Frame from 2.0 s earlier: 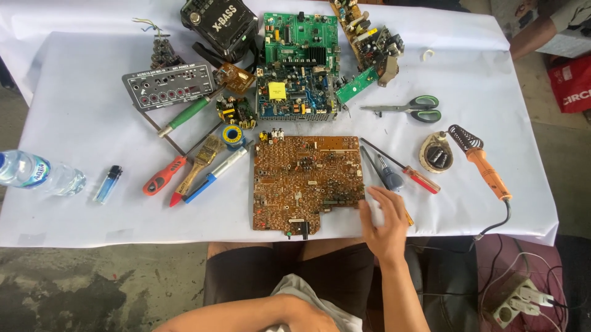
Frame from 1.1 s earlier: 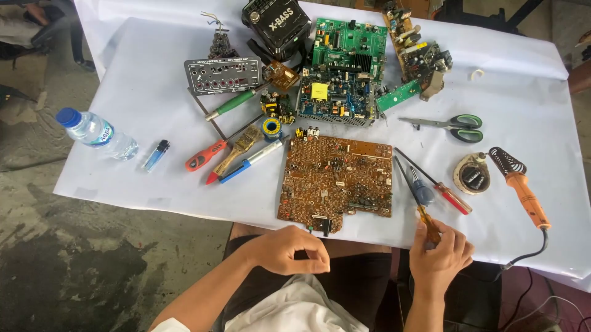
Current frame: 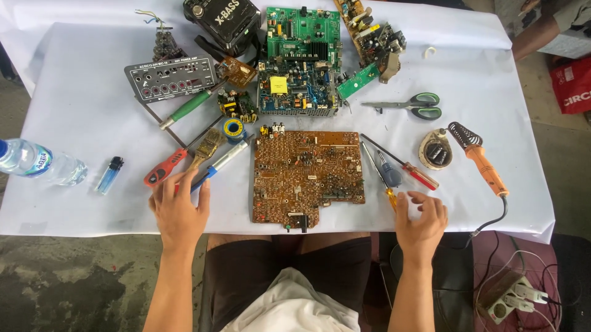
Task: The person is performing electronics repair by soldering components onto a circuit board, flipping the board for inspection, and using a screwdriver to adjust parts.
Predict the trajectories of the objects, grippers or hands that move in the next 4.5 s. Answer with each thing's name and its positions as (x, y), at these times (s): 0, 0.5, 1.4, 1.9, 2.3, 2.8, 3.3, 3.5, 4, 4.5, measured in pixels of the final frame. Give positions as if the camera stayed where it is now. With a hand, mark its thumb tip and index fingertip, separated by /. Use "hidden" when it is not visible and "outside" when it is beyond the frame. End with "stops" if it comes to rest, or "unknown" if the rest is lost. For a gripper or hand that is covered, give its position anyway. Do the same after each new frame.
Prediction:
amber-handled screwdriver: (387, 188) (387, 188) (383, 187) (381, 187) (386, 186) (404, 162) (403, 155) (411, 130) (353, 91) (359, 91)
blue and silver desoldering pump: (219, 164) (219, 164) (220, 168) (205, 167) (219, 130) (258, 117) (273, 122) (271, 109) (266, 117) (260, 117)
left hand: (203, 182)/(197, 173) (201, 183)/(185, 171) (210, 181)/(200, 178) (195, 171)/(190, 166) (202, 129)/(234, 125) (243, 94)/(264, 126) (267, 104)/(282, 136) (252, 85)/(271, 125) (261, 109)/(272, 130) (245, 105)/(257, 131)
right hand: (402, 194)/(407, 194) (386, 177)/(400, 174) (382, 206)/(397, 199) (386, 206)/(397, 199) (396, 203)/(405, 197) (445, 164)/(435, 158) (432, 149)/(420, 155) (450, 126)/(428, 127) (377, 88)/(361, 96) (367, 97)/(351, 104)

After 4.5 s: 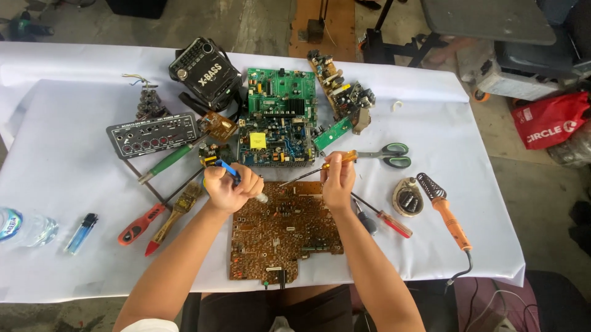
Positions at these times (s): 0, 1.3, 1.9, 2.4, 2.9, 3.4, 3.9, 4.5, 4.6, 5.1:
amber-handled screwdriver: (325, 167) (321, 168) (328, 171) (324, 171) (323, 170) (320, 173) (306, 178) (303, 181) stops
left hand: (222, 168)/(234, 191) (226, 175)/(243, 195) (233, 178)/(246, 193) (234, 178)/(245, 192) (238, 181)/(247, 194) (243, 181)/(253, 191) (242, 179)/(259, 188) (240, 176)/(252, 188) (238, 175)/(250, 187) (235, 171)/(251, 182)
right hand: (340, 155)/(325, 160) (338, 157)/(326, 160) (346, 163)/(332, 163) (341, 166)/(327, 165) (341, 166)/(327, 165) (336, 169)/(323, 167) (319, 174)/(311, 171) (315, 178)/(310, 174) stops

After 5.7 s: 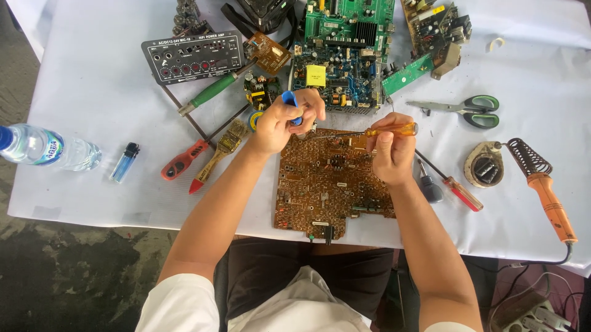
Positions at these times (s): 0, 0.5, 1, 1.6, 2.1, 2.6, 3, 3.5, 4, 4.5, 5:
amber-handled screwdriver: (368, 134) (369, 135) (362, 137) (361, 139) (362, 140) (363, 140) (364, 140) (359, 133) (382, 128) (376, 129) (379, 134)
blue and silver desoldering pump: (294, 111) (293, 103) (304, 108) (299, 109) (293, 105) (294, 106) (297, 112) (301, 114) (302, 120) (304, 122) (306, 113)
left hand: (297, 120)/(320, 118) (298, 104)/(312, 103) (315, 113)/(329, 115) (301, 112)/(325, 118) (318, 116)/(322, 107) (319, 110)/(317, 113) (323, 113)/(319, 107) (322, 112)/(320, 109) (325, 117)/(323, 112) (306, 124)/(323, 106) (323, 115)/(327, 105)
right hand: (390, 133)/(379, 126) (389, 135)/(379, 127) (378, 139)/(371, 130) (375, 141)/(368, 129) (375, 141)/(367, 130) (380, 141)/(370, 131) (381, 140)/(372, 131) (381, 138)/(400, 109) (402, 132)/(430, 104) (392, 135)/(425, 109) (385, 137)/(403, 115)

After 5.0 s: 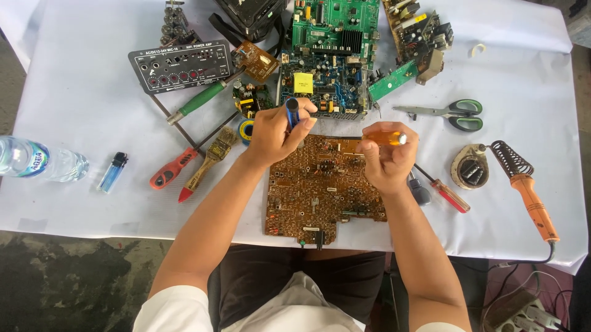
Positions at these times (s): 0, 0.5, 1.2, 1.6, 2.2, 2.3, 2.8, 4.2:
left hand: (310, 120)/(314, 110) (310, 121)/(317, 106) (286, 105)/(310, 129) (294, 117)/(325, 125) (292, 117)/(314, 107) (296, 118)/(312, 105) (311, 126)/(329, 125) (313, 122)/(317, 113)
right hand: (372, 140)/(388, 119) (387, 138)/(409, 114) (390, 139)/(404, 115) (388, 139)/(402, 116) (388, 140)/(403, 117) (387, 139)/(404, 115) (386, 137)/(408, 113) (371, 135)/(420, 114)

